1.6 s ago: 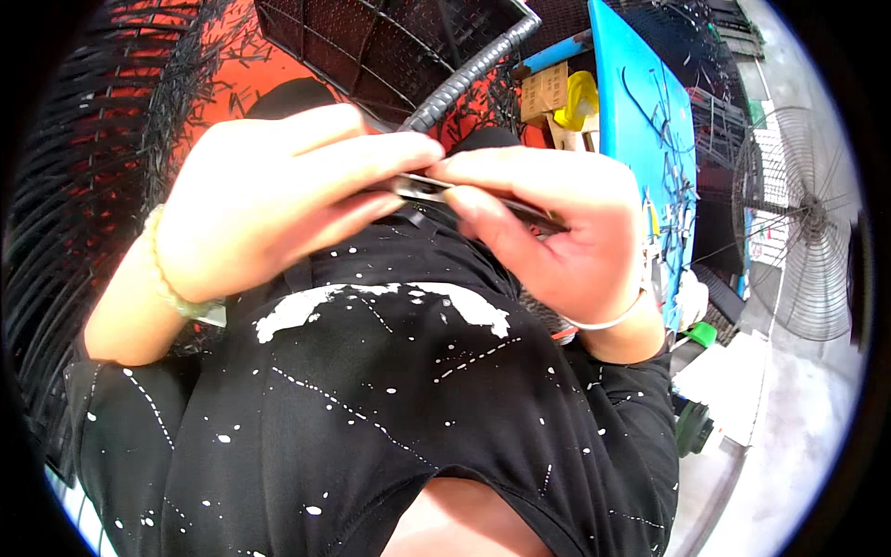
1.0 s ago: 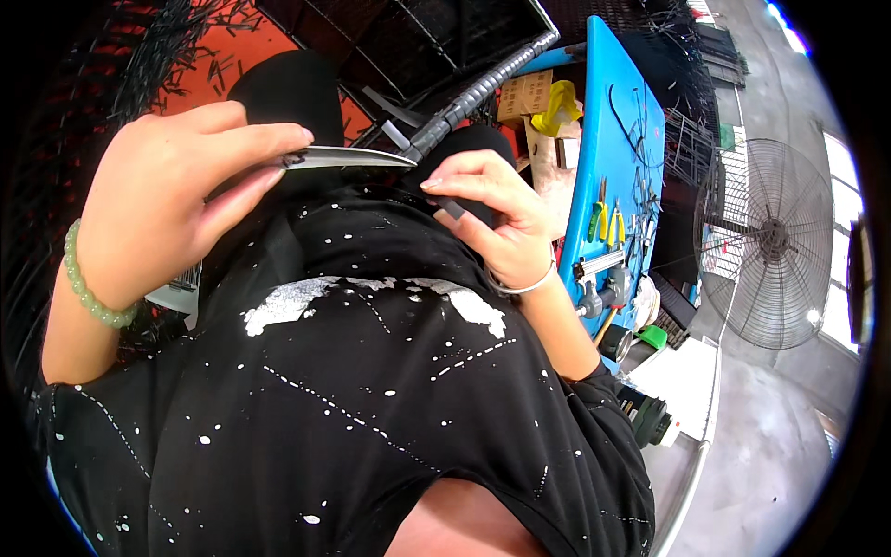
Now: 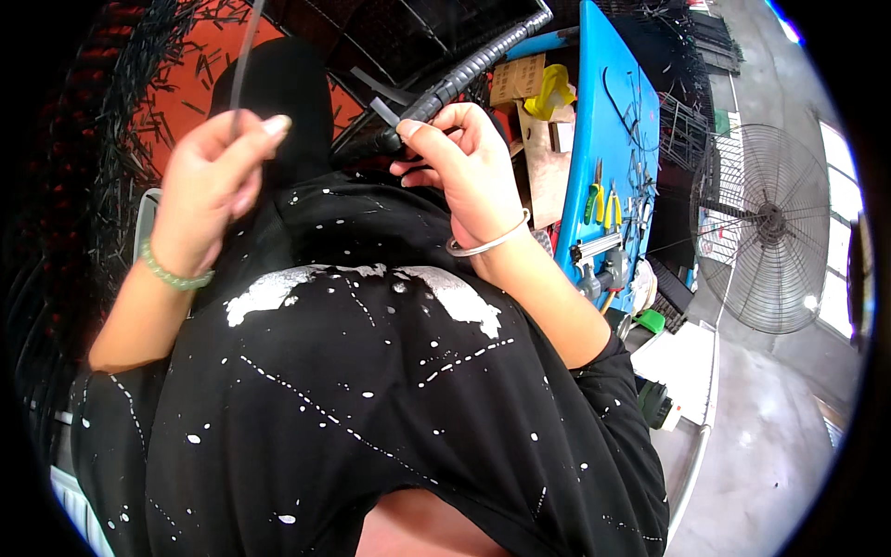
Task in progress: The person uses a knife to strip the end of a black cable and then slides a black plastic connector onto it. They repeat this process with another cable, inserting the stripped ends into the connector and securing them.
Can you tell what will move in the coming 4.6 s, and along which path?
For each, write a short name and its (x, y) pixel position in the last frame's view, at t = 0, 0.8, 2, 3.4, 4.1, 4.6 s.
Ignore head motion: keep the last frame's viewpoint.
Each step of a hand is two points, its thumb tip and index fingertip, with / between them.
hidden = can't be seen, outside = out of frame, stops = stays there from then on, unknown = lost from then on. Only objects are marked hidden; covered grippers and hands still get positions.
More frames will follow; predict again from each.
long thin metal blade tool: (244, 58) (371, 96) (378, 75) (411, 96) (417, 98) (410, 107)
left hand: (278, 122)/(256, 153) (378, 143)/(384, 179) (392, 148)/(395, 121) (402, 155)/(391, 118) (401, 161)/(393, 126) (402, 159)/(393, 127)
right hand: (403, 126)/(429, 125) (414, 128)/(438, 123) (419, 147)/(440, 131) (453, 146)/(438, 154) (417, 151)/(428, 170) (423, 147)/(432, 164)

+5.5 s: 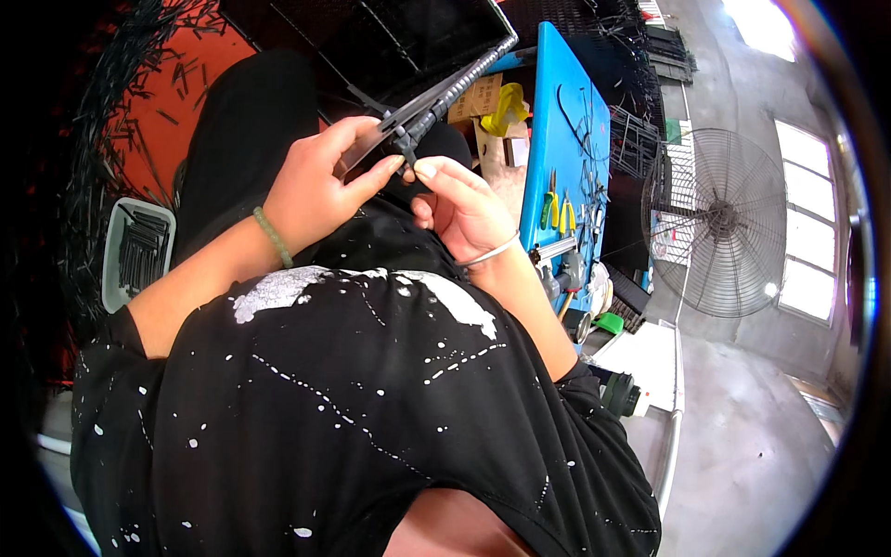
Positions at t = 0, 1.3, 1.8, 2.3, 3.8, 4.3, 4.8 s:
long thin metal blade tool: (401, 116) (382, 100) (382, 67) (389, 81) (380, 71) (365, 69) (380, 72)
left hand: (391, 165)/(384, 132) (382, 162)/(374, 133) (391, 109)/(363, 134) (402, 115)/(376, 143) (387, 121)/(376, 146) (381, 128)/(351, 156) (387, 130)/(360, 157)
right hand: (426, 168)/(415, 167) (404, 171)/(419, 145) (407, 161)/(424, 125) (410, 159)/(421, 132) (386, 172)/(398, 133) (385, 160)/(422, 98) (403, 142)/(420, 98)

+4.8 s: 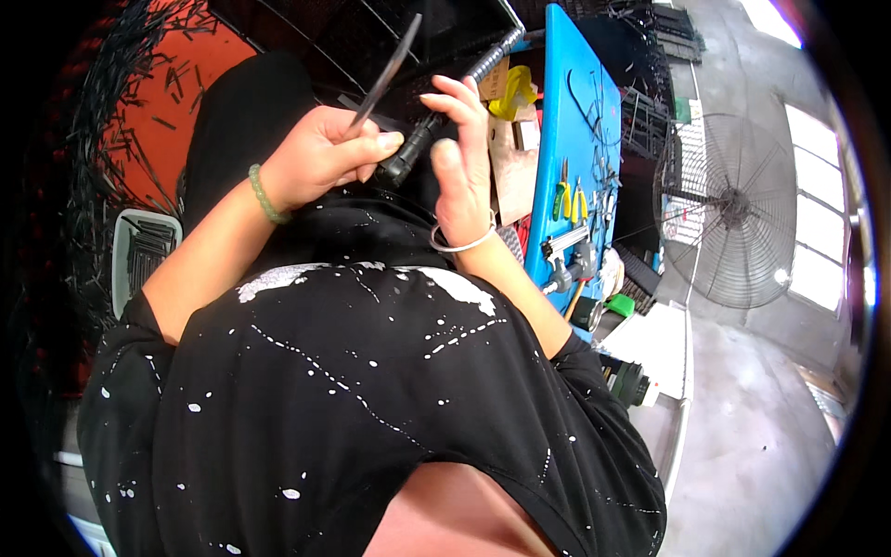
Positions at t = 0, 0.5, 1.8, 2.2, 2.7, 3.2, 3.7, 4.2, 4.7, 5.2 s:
long thin metal blade tool: (383, 79) (385, 77) (335, 61) (332, 58) (348, 55) (327, 58) (282, 32) (299, 43) (285, 24) (279, 85)
black woven wicker chair frame: (445, 104) (449, 104) (441, 107) (441, 109) (458, 95) (445, 102) (432, 116) (432, 116) (432, 116) (465, 91)
left hand: (394, 143)/(368, 173) (393, 138)/(365, 167) (365, 122)/(356, 147) (359, 118)/(358, 143) (367, 123)/(361, 143) (357, 128)/(355, 150) (298, 95)/(296, 134) (318, 117)/(321, 143) (304, 101)/(314, 127) (299, 136)/(306, 163)
right hand: (412, 157)/(428, 107) (439, 131)/(438, 101) (407, 144)/(396, 176) (394, 166)/(396, 180) (383, 147)/(391, 169) (389, 198)/(390, 188) (386, 201)/(387, 195) (382, 193)/(380, 192) (409, 181)/(417, 180) (420, 191)/(408, 160)

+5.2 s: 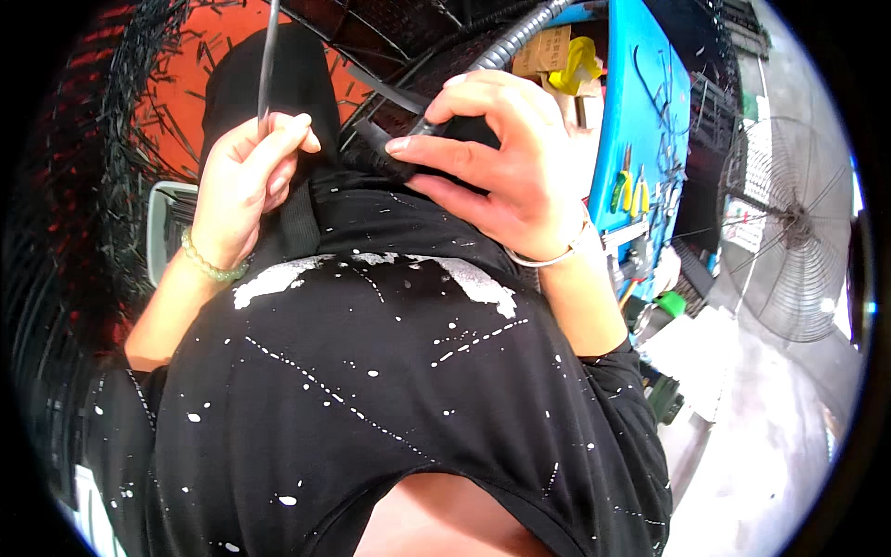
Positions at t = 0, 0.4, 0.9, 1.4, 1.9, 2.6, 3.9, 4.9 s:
long thin metal blade tool: (267, 67) (282, 81) (282, 86) (286, 79) (292, 79) hidden (271, 36) (274, 31)
black woven wicker chair frame: (490, 58) (493, 46) (486, 43) (491, 43) (497, 43) (497, 42) (478, 87) (478, 87)
left hand: (295, 120)/(306, 149) (307, 130)/(313, 158) (304, 138)/(308, 167) stops
right hand: (433, 184)/(411, 149) (429, 181)/(389, 149) (425, 189)/(386, 149) (427, 186)/(379, 154) (429, 185)/(385, 149) (427, 182)/(388, 151) (426, 224)/(427, 190) (404, 215)/(405, 187)

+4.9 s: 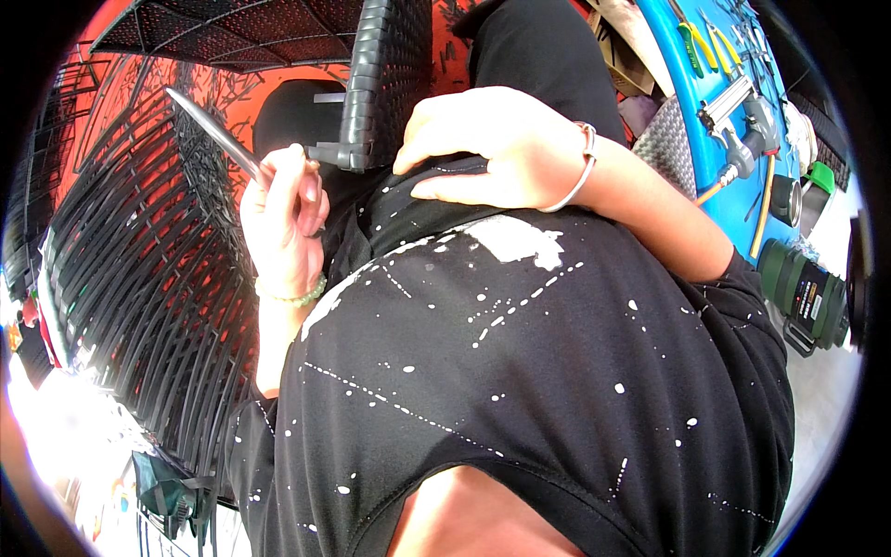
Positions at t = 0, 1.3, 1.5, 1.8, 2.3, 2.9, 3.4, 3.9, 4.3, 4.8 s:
long thin metal blade tool: (217, 134) (258, 104) (264, 108) (255, 133) (280, 118) (328, 88) (362, 82) stops
black woven wicker chair frame: (370, 58) (370, 58) (370, 58) (341, 15) (306, 9) outside outside outside (357, 7) (365, 2)
left hand: (288, 153)/(299, 165) (319, 152)/(345, 143) (318, 153)/(347, 147) (306, 152)/(331, 138) (325, 207)/(366, 156) (376, 155)/(393, 117) (408, 173)/(417, 126) (414, 166)/(422, 120) stops
right hand: (428, 192)/(412, 165) (430, 176)/(408, 152) (410, 136)/(370, 123) (382, 116)/(334, 119) (353, 136)/(332, 136) (390, 163)/(359, 134) (382, 158)/(372, 127) (382, 142)/(357, 139) (356, 132)/(318, 139) (373, 129)/(341, 124)

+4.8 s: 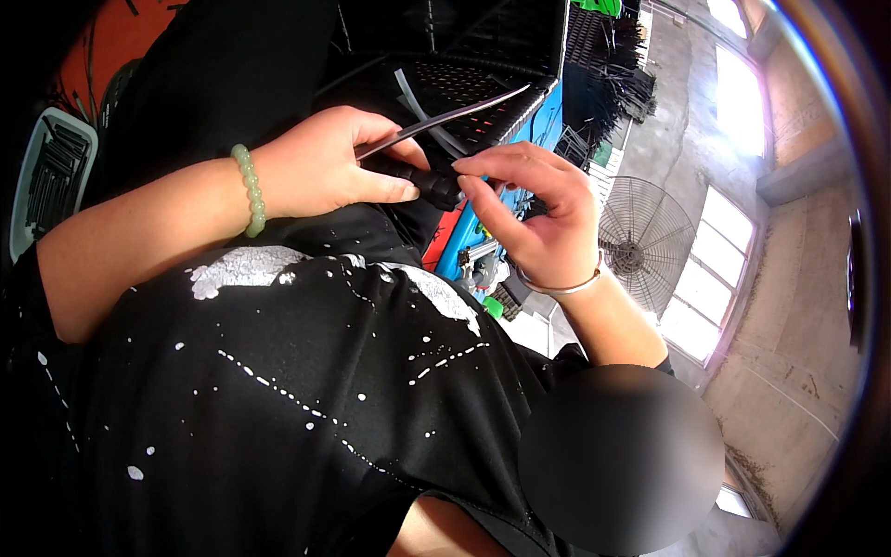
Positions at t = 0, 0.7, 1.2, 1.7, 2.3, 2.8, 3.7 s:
right hand: (471, 188)/(470, 169) (486, 210)/(471, 184) (478, 207)/(456, 185) (479, 207)/(469, 184) (487, 210)/(478, 195) (480, 200)/(465, 181) (492, 219)/(474, 199)

